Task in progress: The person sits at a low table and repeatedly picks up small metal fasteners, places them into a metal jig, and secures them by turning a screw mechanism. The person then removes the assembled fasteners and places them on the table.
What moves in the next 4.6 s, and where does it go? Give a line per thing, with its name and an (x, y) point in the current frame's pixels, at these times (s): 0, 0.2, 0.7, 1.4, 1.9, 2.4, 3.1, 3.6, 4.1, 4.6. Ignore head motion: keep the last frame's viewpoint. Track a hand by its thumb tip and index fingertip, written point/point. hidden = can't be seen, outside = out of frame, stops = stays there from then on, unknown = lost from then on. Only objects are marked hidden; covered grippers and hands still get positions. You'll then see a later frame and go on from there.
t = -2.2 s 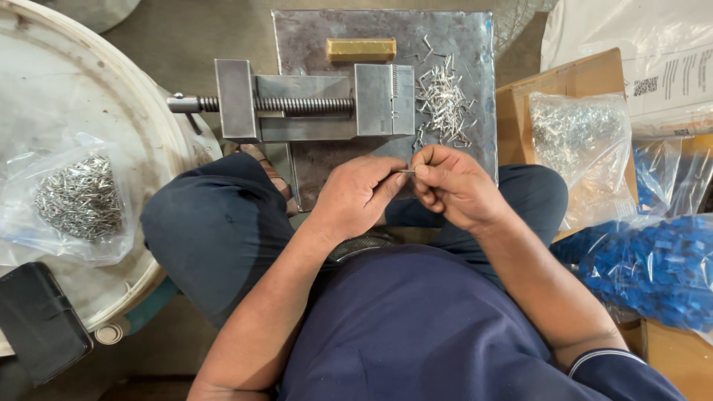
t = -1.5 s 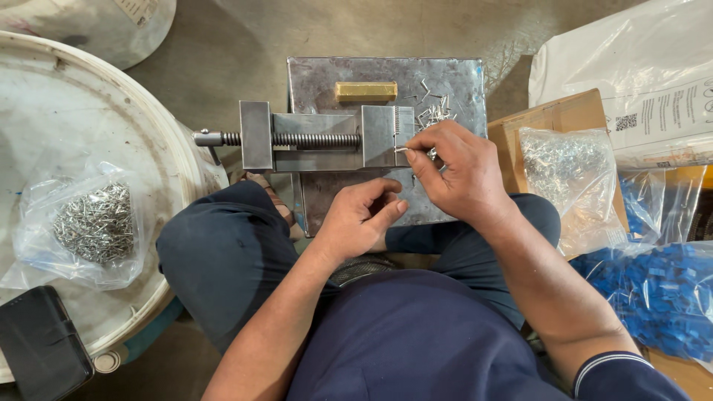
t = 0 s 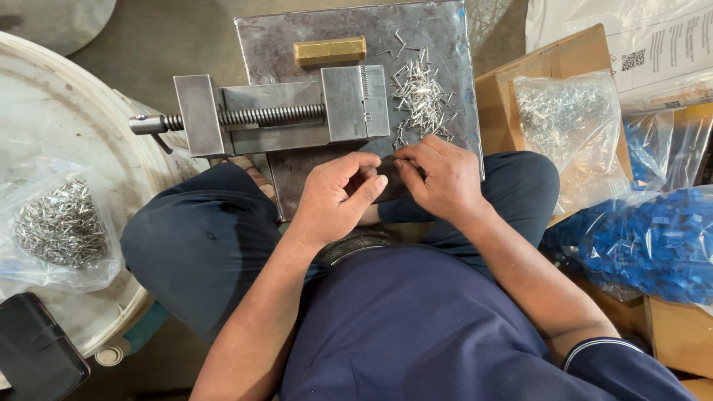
small bent metal pin: (393, 157) (395, 156) (394, 174) (381, 118) (374, 111) hidden hidden hidden hidden hidden
small bent metal pin: hidden hidden hidden hidden hidden (410, 144) (398, 157) (389, 168) (392, 152) (375, 120)
right hand: (399, 162)/(400, 157) (400, 160)/(401, 156) (410, 170)/(407, 173) (391, 123)/(394, 115) (391, 121)/(391, 108) (418, 146)/(419, 140) (402, 149)/(404, 147) (406, 161)/(405, 167) (397, 156)/(400, 148) (385, 123)/(385, 115)

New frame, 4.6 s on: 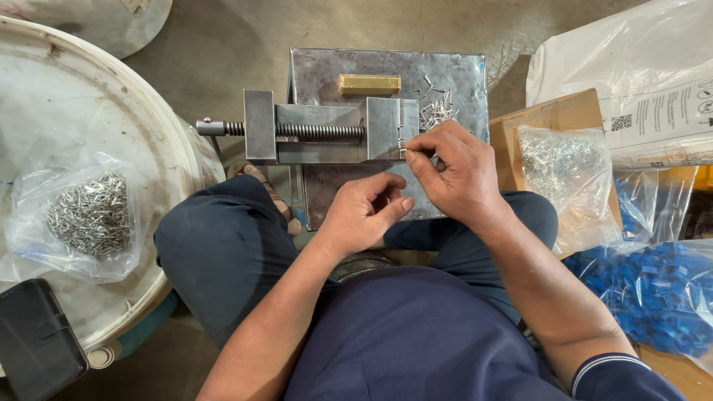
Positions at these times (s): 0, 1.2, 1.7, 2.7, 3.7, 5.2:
small bent metal pin: hidden hidden (424, 174) (421, 174) (406, 158) hidden
right hand: (410, 151)/(411, 145) (425, 173)/(428, 168) (434, 181)/(435, 173) (423, 179)/(432, 177) (415, 162)/(422, 157) (433, 173)/(430, 168)

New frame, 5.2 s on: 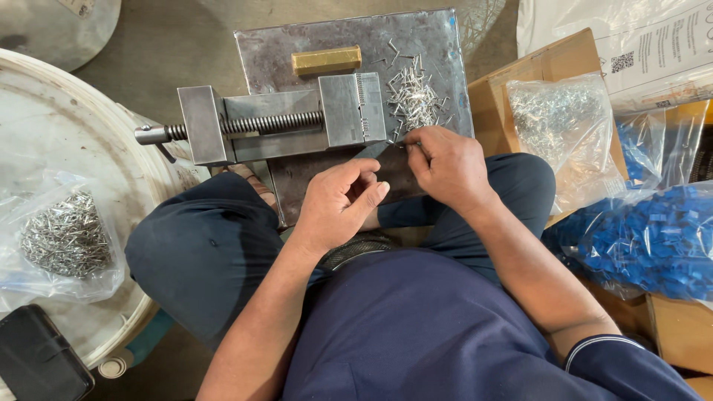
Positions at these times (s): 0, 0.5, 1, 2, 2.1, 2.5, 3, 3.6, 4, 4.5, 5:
small bent metal pin: (401, 145) (384, 165) (385, 166) (390, 139) (381, 130) (374, 126) (373, 122) hidden hidden hidden hidden
small bent metal pin: hidden hidden hidden hidden hidden hidden hidden (404, 144) (400, 170) (382, 166) (375, 130)
left hand: (384, 187)/(379, 170) (392, 190)/(386, 170) (385, 183)/(384, 174) (383, 178)/(377, 159) (384, 179)/(379, 160) (389, 181)/(384, 160) (388, 182)/(381, 162) (384, 185)/(377, 166) (384, 184)/(380, 161) (379, 173)/(378, 170) (388, 179)/(383, 161)
right hand: (413, 145)/(410, 140) (395, 164)/(394, 161) (396, 165)/(394, 160) (396, 144)/(402, 138) (392, 132)/(397, 124) (382, 125)/(387, 119) (385, 131)/(386, 120) (411, 152)/(411, 141) (409, 165)/(409, 166) (390, 165)/(391, 159) (385, 129)/(385, 123)

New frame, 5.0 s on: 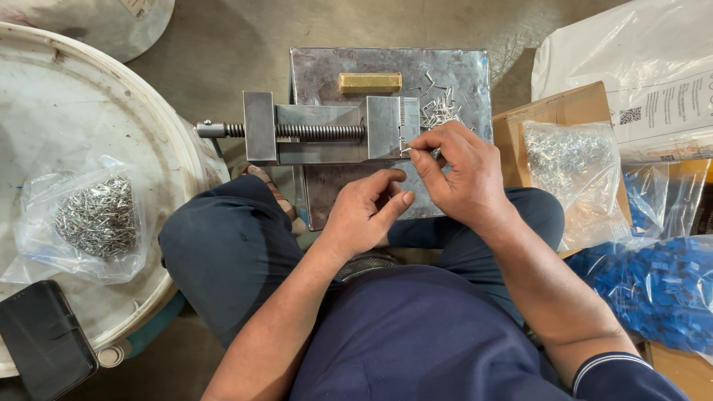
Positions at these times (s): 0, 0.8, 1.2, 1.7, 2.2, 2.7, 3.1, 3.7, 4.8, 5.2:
small bent metal pin: hidden (427, 151) (427, 151) (425, 156) (426, 162) (410, 187) (415, 178) (404, 151) hidden hidden
small bent metal pin: hidden hidden hidden hidden hidden hidden hidden hidden (424, 164) (410, 190)
left hand: (411, 197)/(406, 181) (409, 198)/(403, 178) (406, 200)/(402, 184) (409, 202)/(403, 185) (410, 202)/(404, 183) (409, 199)/(406, 193) (409, 194)/(408, 180) (414, 203)/(406, 165) (414, 210)/(408, 186) (411, 201)/(412, 193)
right hand: (415, 151)/(416, 145) (433, 151)/(432, 140) (430, 168)/(432, 158) (424, 164)/(430, 151) (424, 164)/(433, 159) (417, 184)/(425, 182) (420, 178)/(425, 172) (409, 152)/(416, 144) (424, 167)/(431, 160) (418, 189)/(423, 181)

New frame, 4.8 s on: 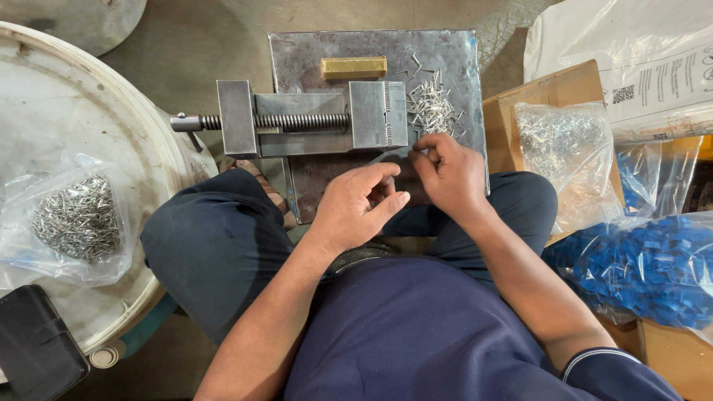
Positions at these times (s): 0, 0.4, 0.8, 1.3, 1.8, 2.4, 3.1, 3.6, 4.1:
small bent metal pin: (414, 150) (400, 177) (399, 176) (403, 147) (396, 142) (395, 134) (387, 136) hidden hidden
left hand: (405, 197)/(398, 174) (400, 189)/(402, 180) (397, 184)/(399, 178) (397, 181)/(397, 168) (403, 188)/(398, 170) (403, 190)/(399, 171) (402, 191)/(397, 172) (385, 196)/(381, 179) (379, 195)/(370, 181)
right hand: (414, 153)/(421, 146) (409, 175)/(413, 168) (407, 178)/(408, 170) (407, 149)/(410, 142) (403, 144)/(405, 137) (402, 136)/(404, 129) (395, 140)/(396, 129) (460, 144)/(461, 133) (432, 163)/(435, 151)

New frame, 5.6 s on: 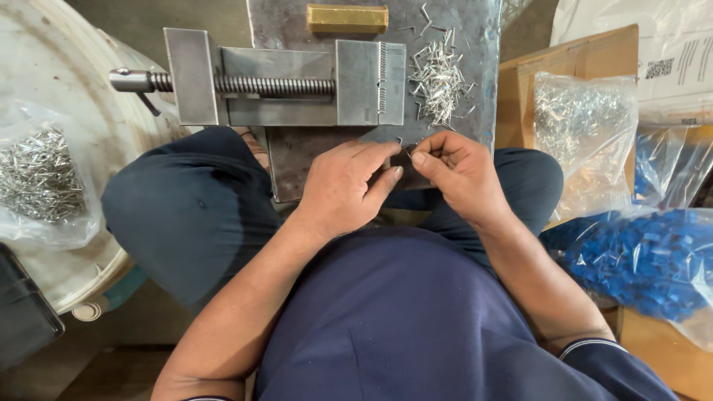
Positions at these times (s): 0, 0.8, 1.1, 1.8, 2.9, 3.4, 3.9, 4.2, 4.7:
small bent metal pin: (409, 153) (397, 156) (389, 110) (389, 108) hidden hidden hidden hidden hidden
small bent metal pin: hidden hidden hidden hidden (415, 151) (400, 159) (405, 122) (394, 111) (391, 108)
left hand: (397, 173)/(395, 150) (393, 165)/(396, 156) (397, 168)/(394, 145) (397, 168)/(393, 144) (391, 171)/(387, 150) (395, 166)/(390, 162) (394, 158)/(391, 143) (398, 162)/(394, 143) (399, 165)/(393, 145)
right hand: (416, 156)/(417, 154) (408, 156)/(409, 148) (403, 114)/(407, 108) (406, 114)/(406, 103) (419, 156)/(424, 152) (418, 154)/(414, 157) (411, 129)/(418, 122) (405, 115)/(410, 109) (406, 115)/(407, 104)

